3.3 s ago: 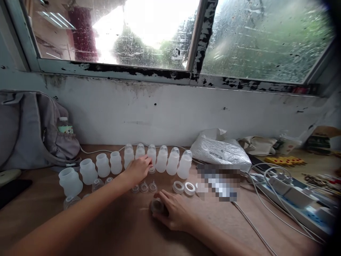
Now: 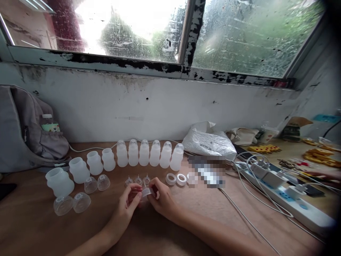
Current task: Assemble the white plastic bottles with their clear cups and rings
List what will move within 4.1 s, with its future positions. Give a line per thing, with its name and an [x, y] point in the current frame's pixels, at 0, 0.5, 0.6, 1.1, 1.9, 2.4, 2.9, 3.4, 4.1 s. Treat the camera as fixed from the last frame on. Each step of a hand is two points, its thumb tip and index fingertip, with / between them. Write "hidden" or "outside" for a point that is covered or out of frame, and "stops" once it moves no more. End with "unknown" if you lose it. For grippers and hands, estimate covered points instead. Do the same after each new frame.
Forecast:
clear bottle nipple: [145, 190] [148, 193] [148, 193] [148, 196] [149, 192] [152, 182] [150, 178] [151, 173] [153, 178]
white screw ring: [146, 192] [149, 193] [149, 193] [150, 196] [149, 189] [152, 180] [150, 180] [149, 178] [149, 183]
white plastic bottle: [108, 159] [108, 159] [108, 159] [108, 159] [110, 163] [135, 203] [138, 198] [137, 201] [136, 204]
left hand: [141, 192]/[142, 189] [141, 208]/[146, 192] [140, 210]/[146, 192] [137, 202]/[146, 192] [112, 163]/[110, 161] [134, 196]/[136, 191] [145, 203]/[141, 185] [141, 196]/[143, 188] [141, 197]/[146, 191]
right hand: [152, 195]/[151, 192] [152, 191]/[153, 188] [152, 192]/[153, 189] [152, 195]/[149, 191] [153, 190]/[146, 185] [151, 183]/[150, 178] [156, 174]/[150, 170] [155, 172]/[152, 167] [156, 175]/[153, 175]

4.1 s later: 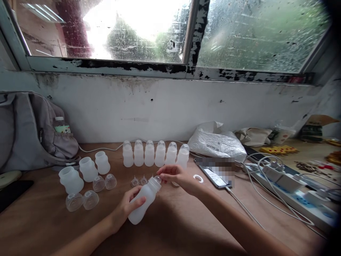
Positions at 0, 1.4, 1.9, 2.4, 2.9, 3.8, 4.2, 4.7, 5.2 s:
clear bottle nipple: [158, 178] [157, 179] [156, 174] [160, 168] [148, 177] [137, 187] [137, 187] hidden hidden
white screw ring: [155, 183] [153, 185] [152, 181] [158, 174] [153, 183] [141, 192] [142, 190] [144, 192] [144, 194]
white plastic bottle: [142, 203] [141, 206] [144, 206] [154, 196] [165, 204] [159, 208] [161, 198] [163, 200] [163, 203]
clear dome cap: [110, 181] [110, 181] [110, 181] [110, 181] [114, 179] [138, 189] [137, 188] [139, 190] [140, 191]
left hand: [147, 196]/[152, 191] [144, 195]/[151, 198] [145, 193]/[155, 196] [142, 193]/[144, 186] [117, 176]/[118, 175] [135, 186]/[139, 185] [134, 183]/[137, 184] [137, 191]/[137, 186] [138, 192]/[138, 186]
right hand: [161, 175]/[158, 175] [160, 187]/[153, 177] [155, 185]/[149, 182] [160, 172]/[154, 175] [155, 189]/[150, 183] [157, 212]/[151, 191] [157, 185]/[147, 188] [158, 185]/[148, 193] [158, 186]/[149, 193]

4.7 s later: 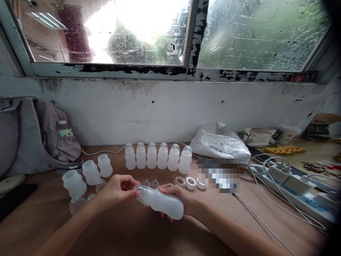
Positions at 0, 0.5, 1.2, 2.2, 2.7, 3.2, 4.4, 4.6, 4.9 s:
white screw ring: [148, 196] [148, 197] [113, 152] hidden hidden [114, 157] stops
white plastic bottle: [167, 204] [167, 208] [116, 167] [115, 167] [117, 165] [115, 169] stops
clear dome cap: [142, 194] [144, 195] [110, 147] [113, 152] stops
clear bottle nipple: [137, 185] [137, 185] [137, 185] [137, 185] [137, 185] [146, 194] [151, 203] stops
white screw ring: [180, 181] [180, 181] [180, 181] [180, 181] [178, 183] [166, 190] [156, 202] stops
left hand: [141, 195]/[140, 190] [142, 196]/[142, 190] [113, 149]/[114, 142] [117, 152]/[114, 147] [127, 161]/[123, 153] [145, 199]/[145, 195] [151, 203]/[153, 202] [149, 201]/[151, 202] [148, 200]/[151, 199]
right hand: [161, 188]/[151, 196] [161, 190]/[152, 197] [154, 203]/[149, 201] [171, 188]/[167, 186] [183, 187]/[178, 182] [169, 195]/[166, 192] [157, 212]/[152, 199] [158, 214]/[151, 204] [158, 207]/[156, 199]

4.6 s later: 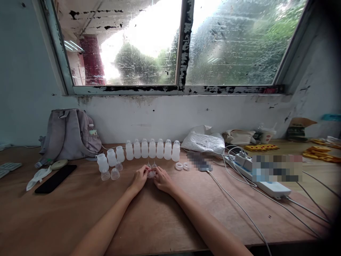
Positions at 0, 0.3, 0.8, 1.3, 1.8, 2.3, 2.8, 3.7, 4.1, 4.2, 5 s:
clear bottle nipple: [151, 174] [152, 173] [154, 173] [159, 172] [158, 169] [159, 169] [159, 169] [157, 162] [157, 164] [157, 164] [160, 169]
white screw ring: [152, 174] [153, 172] [156, 173] [159, 170] [159, 168] [159, 167] [159, 168] [156, 164] [154, 166] [155, 167] [157, 172]
white plastic bottle: [120, 154] [120, 154] [120, 154] [120, 154] [120, 154] [120, 154] [127, 152] [152, 180] [147, 180] [147, 181] [148, 184]
clear dome cap: [118, 167] [118, 167] [118, 167] [118, 167] [126, 173] [137, 166] stops
left hand: [150, 170]/[151, 172] [149, 168]/[152, 170] [153, 172]/[156, 175] [135, 172]/[139, 167] [126, 175]/[126, 168] [132, 157]/[131, 151] [128, 152]/[128, 151] [155, 177]/[156, 172] [148, 172]/[155, 176] [146, 172]/[156, 176] [148, 174]/[157, 179]
right hand: [156, 178]/[151, 172] [155, 175]/[154, 170] [156, 175]/[156, 172] [161, 172]/[156, 169] [160, 170]/[157, 168] [158, 171]/[157, 165] [158, 169]/[156, 166] [161, 165]/[158, 157] [159, 168]/[158, 154] [160, 168]/[157, 156] [161, 162]/[164, 169]

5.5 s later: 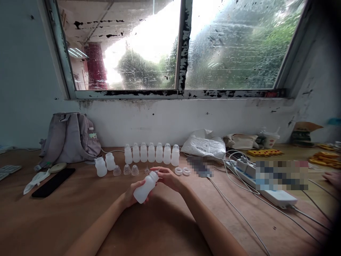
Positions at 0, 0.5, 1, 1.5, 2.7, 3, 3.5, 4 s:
clear bottle nipple: [156, 174] [154, 169] [152, 167] [135, 159] [138, 176] [138, 180] hidden hidden
white screw ring: [153, 176] [151, 172] [150, 171] [139, 162] [143, 176] [143, 180] [142, 183] [138, 169]
white plastic bottle: [144, 190] [145, 186] [146, 184] [148, 170] [153, 176] [154, 178] [153, 181] [149, 175]
clear dome cap: [135, 171] [135, 171] [135, 171] [135, 170] [137, 177] [138, 181] [138, 184] [134, 168]
left hand: [145, 179]/[155, 184] [148, 179]/[152, 182] [150, 181]/[149, 171] [137, 171]/[136, 164] [140, 175]/[140, 171] [140, 181]/[140, 177] [140, 188]/[140, 183] [136, 166]/[136, 165]
right hand: [158, 173]/[152, 169] [154, 173]/[150, 169] [152, 172]/[150, 166] [152, 171]/[152, 169] [162, 169]/[160, 173] [162, 169]/[162, 176] [161, 171]/[161, 179] [156, 172]/[153, 173]

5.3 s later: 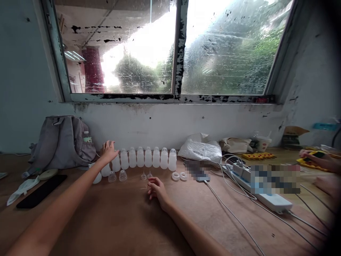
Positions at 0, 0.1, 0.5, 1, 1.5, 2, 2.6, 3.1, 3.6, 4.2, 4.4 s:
clear bottle nipple: [143, 176] [143, 176] [143, 176] [148, 176] [148, 186] [151, 186] [150, 183] [152, 181] [151, 184] [145, 181] [148, 178]
white screw ring: [176, 176] [176, 176] [174, 176] [161, 172] [151, 177] [151, 184] [150, 182] [153, 180] [152, 183] [147, 181] [149, 178]
left hand: [119, 151]/[116, 144] [126, 155]/[126, 149] [143, 180]/[144, 177] [146, 186]/[151, 178] [142, 179]/[145, 183] [149, 183]/[149, 182] [147, 179]/[148, 177] [149, 190]/[152, 179] [149, 186]/[151, 181] [144, 179]/[145, 176] [130, 169]/[131, 165]
right hand: [150, 183]/[149, 181] [153, 181]/[152, 180] [174, 176]/[175, 173] [162, 175]/[161, 173] [152, 182]/[154, 171] [151, 190]/[149, 177] [153, 183]/[153, 181] [155, 181]/[155, 178] [153, 184]/[151, 181] [151, 181]/[151, 182] [154, 176]/[154, 183]

